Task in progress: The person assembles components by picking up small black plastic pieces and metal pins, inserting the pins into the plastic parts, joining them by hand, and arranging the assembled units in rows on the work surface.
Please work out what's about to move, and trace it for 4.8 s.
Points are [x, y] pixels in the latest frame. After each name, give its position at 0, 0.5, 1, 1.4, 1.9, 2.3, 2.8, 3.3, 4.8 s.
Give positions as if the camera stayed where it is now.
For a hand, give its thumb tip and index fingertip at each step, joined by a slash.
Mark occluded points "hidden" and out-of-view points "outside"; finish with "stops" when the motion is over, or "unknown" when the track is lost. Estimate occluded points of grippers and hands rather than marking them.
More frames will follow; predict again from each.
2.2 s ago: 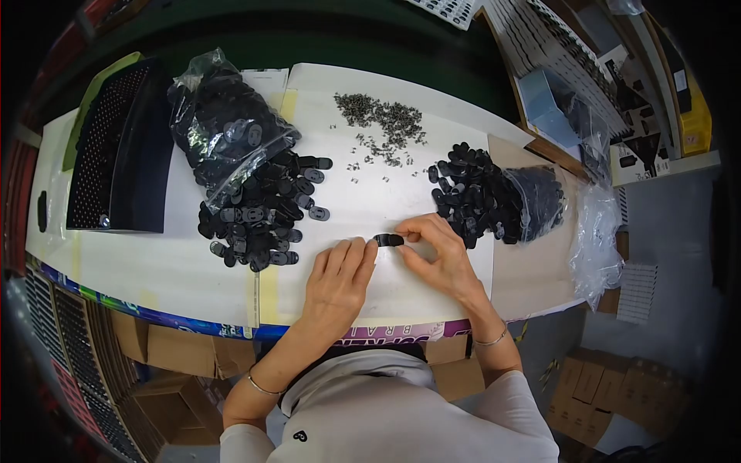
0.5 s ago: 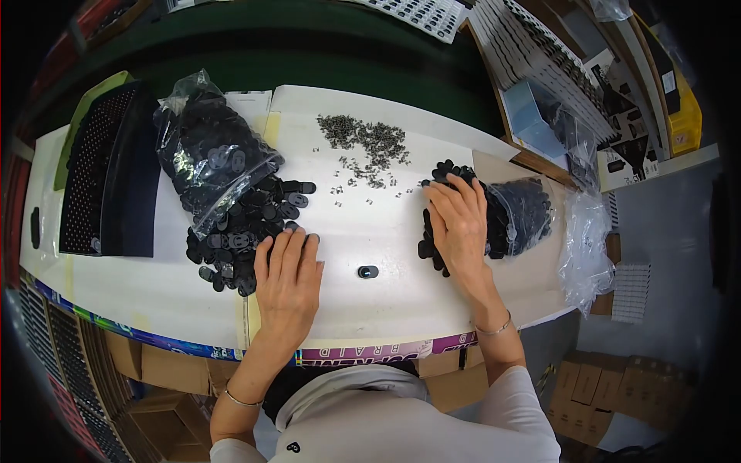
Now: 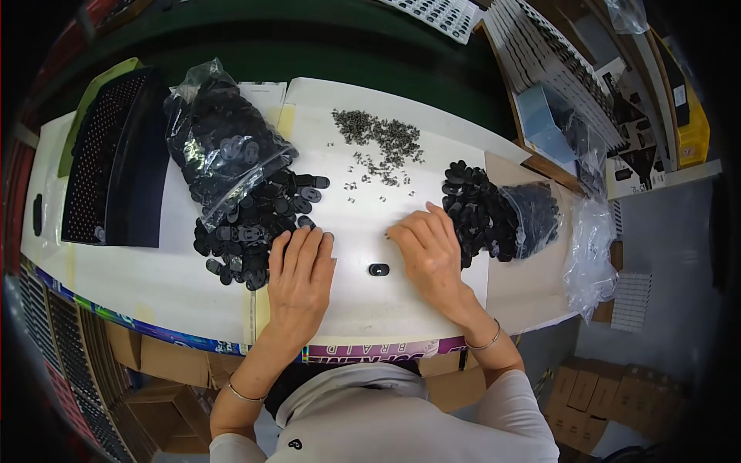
black plastic clip base: [328, 236] [331, 250] [342, 248] [359, 255] [366, 261] [365, 261] [367, 260] hidden [368, 264]
black oval plastic cover: hidden hidden hidden hidden hidden hidden hidden [415, 243] [402, 230]
left hand: [327, 261]/[327, 238] [327, 263]/[330, 250] [329, 271]/[341, 248] [345, 287]/[361, 260] [348, 296]/[367, 267] [349, 297]/[366, 266] [343, 292]/[365, 264] [359, 284]/[375, 256] [351, 294]/[359, 275]
right hand: [404, 239]/[396, 231] [411, 223]/[408, 213] [395, 227]/[394, 220] [399, 248]/[395, 243] [397, 250]/[396, 243] [377, 256]/[375, 253] [396, 257]/[392, 247] [424, 248]/[419, 238] [401, 238]/[408, 236]

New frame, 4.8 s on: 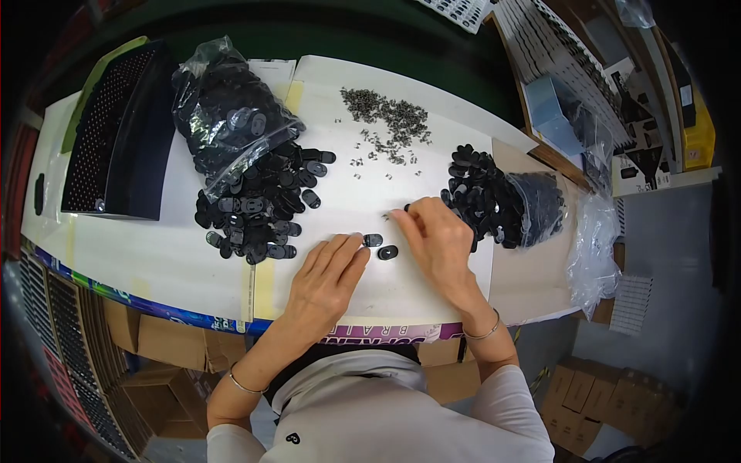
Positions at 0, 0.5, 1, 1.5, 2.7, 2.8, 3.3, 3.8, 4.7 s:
black plastic clip base: [372, 241] [373, 240] [382, 239] [382, 239] [379, 241] [379, 241] [379, 255] stops
black plastic clip base: hidden hidden hidden hidden hidden hidden hidden [343, 235] [361, 231]
black oval plastic cover: [408, 208] [404, 221] [396, 238] [388, 238] [380, 240] [379, 240] hidden hidden hidden
left hand: [354, 272]/[362, 251] [354, 271]/[363, 251] [355, 279]/[374, 250] [359, 279]/[373, 249] [356, 280]/[373, 251] [356, 278]/[372, 250] [328, 250]/[338, 220] [348, 247]/[345, 237] [361, 262]/[362, 239]
right hand: [406, 217]/[413, 215] [416, 231]/[409, 221] [399, 242]/[395, 225] [405, 249]/[401, 237] [395, 259]/[386, 238] [393, 264]/[385, 241] [410, 239]/[400, 227] [393, 222]/[393, 216] [367, 228]/[365, 221]

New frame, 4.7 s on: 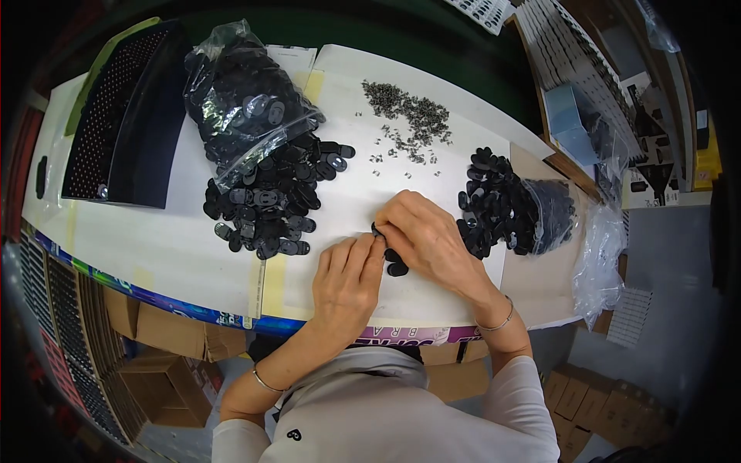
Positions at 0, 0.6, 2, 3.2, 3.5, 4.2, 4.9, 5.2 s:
black plastic clip base: [377, 230] hidden [387, 228] [383, 230] [383, 248] [394, 253] stops
black plastic clip base: hidden hidden [345, 151] [345, 151] [351, 152] [370, 220] [380, 224] [384, 223]
black oval plastic cover: hidden [455, 197] [420, 230] [381, 228] hidden hidden hidden hidden
left hand: [375, 262]/[379, 238] [369, 251]/[390, 227] [366, 263]/[376, 241] [357, 260]/[373, 232] [340, 174]/[346, 149] [360, 255]/[373, 222] [361, 261]/[375, 228] [361, 252]/[386, 219]
right hand: [384, 228]/[383, 221] [460, 216]/[451, 202] [429, 238]/[425, 229] [401, 251]/[388, 227] [401, 259]/[384, 247] [407, 194]/[408, 191] [411, 214]/[403, 203] [459, 237]/[454, 225]

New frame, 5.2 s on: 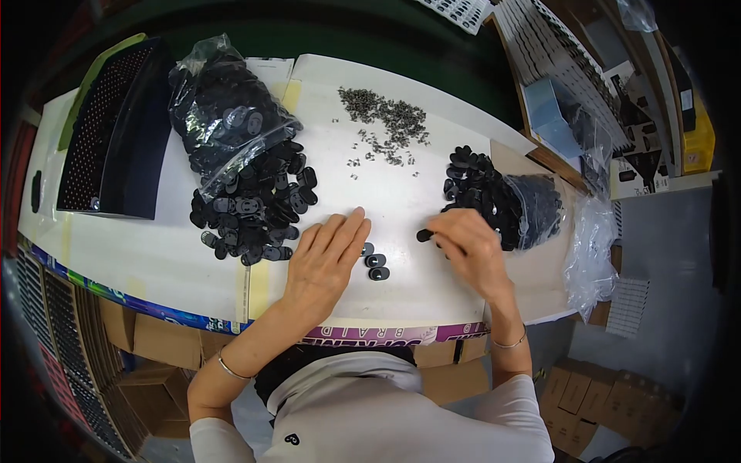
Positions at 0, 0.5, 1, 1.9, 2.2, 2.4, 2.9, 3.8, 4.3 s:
black plastic clip base: [362, 225] [370, 223] [370, 223] [369, 234] [374, 245] stops
black plastic clip base: hidden hidden hidden hidden hidden hidden [354, 218] [371, 224] [376, 226]
black oval plastic cover: [425, 235] [405, 219] [399, 212] [370, 233] hidden hidden hidden hidden hidden
small metal spring pin: hidden hidden hidden hidden [416, 174] [413, 172] [390, 209] hidden hidden
left hand: [342, 254]/[364, 221] [348, 245]/[364, 220] [344, 262]/[363, 235] [324, 215]/[331, 186] [313, 196]/[317, 175] [317, 191]/[325, 173] [343, 246]/[355, 222] [347, 256]/[366, 224] [355, 235]/[376, 209]
right hand: [440, 236]/[434, 224] [416, 234]/[411, 224] [403, 222]/[402, 209] [389, 255]/[373, 232] [424, 211]/[415, 199] [421, 181]/[420, 171] [398, 209]/[396, 199] [384, 226]/[372, 215] [457, 197]/[450, 184]

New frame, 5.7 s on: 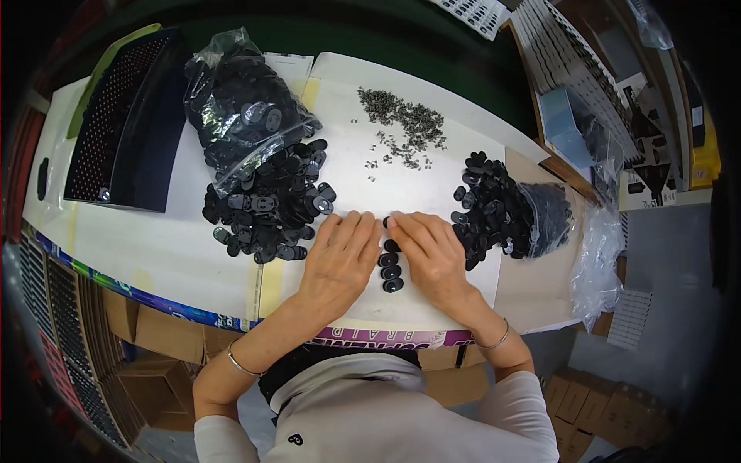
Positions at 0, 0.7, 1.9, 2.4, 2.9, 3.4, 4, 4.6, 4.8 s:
black plastic clip base: [387, 222] [394, 237] stops
black plastic clip base: hidden [365, 207] [371, 213] [376, 211] [377, 209] [379, 208] [383, 207] [379, 226] [382, 229]
black oval plastic cover: hidden hidden [457, 197] [422, 209] [417, 222] [412, 215] [386, 206] hidden hidden
left hand: [372, 249]/[376, 222] [360, 237]/[365, 213] [362, 240]/[372, 216] [374, 226]/[377, 200] [367, 231]/[370, 205] [372, 229]/[372, 204] [370, 232]/[374, 208] [317, 219]/[318, 196] [315, 218]/[318, 195]
right hand: [403, 246]/[395, 223] [377, 184]/[376, 176] [465, 207]/[457, 192] [423, 215]/[419, 199] [428, 231]/[423, 222] [416, 225]/[416, 207] [393, 218]/[390, 199] [397, 241]/[384, 224] [401, 191]/[395, 178]

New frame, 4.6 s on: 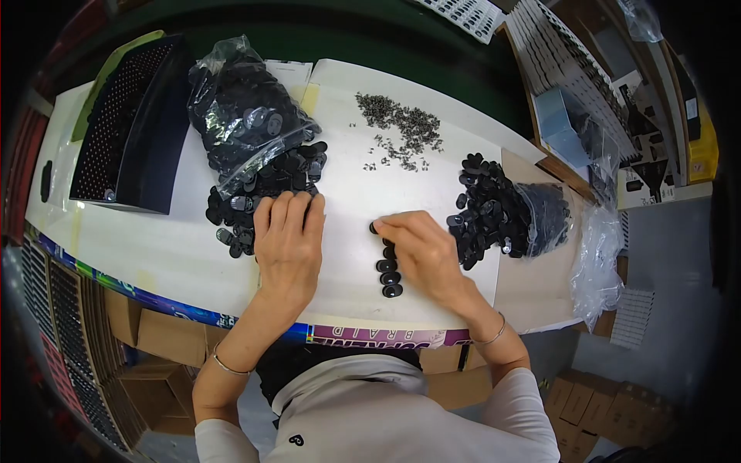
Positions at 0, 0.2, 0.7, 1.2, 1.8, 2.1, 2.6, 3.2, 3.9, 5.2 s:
black plastic clip base: [313, 191] [313, 189] [315, 184] [337, 200] [362, 218] [366, 216] [367, 214] [370, 211] [378, 216] [379, 215]
black oval plastic cover: hidden hidden hidden hidden hidden hidden hidden [458, 203] [419, 203] [382, 215]
small metal spring pin: hidden hidden [377, 182] [376, 185] [392, 196] [390, 199] hidden hidden hidden hidden
left hand: [317, 220]/[318, 197] [315, 219]/[318, 197] [311, 208]/[314, 189] [351, 223]/[358, 211] [350, 245]/[363, 219] [353, 248]/[365, 222] [355, 247]/[365, 220] [352, 245]/[369, 215] [364, 236]/[370, 211] [365, 242]/[370, 216]
right hand: [396, 241]/[382, 225] [399, 192]/[393, 180] [400, 190]/[397, 185] [383, 192]/[383, 183] [398, 200]/[394, 188] [395, 200]/[396, 195] [377, 210]/[375, 206] [468, 207]/[459, 194] [428, 208]/[418, 194] [392, 226]/[385, 208]

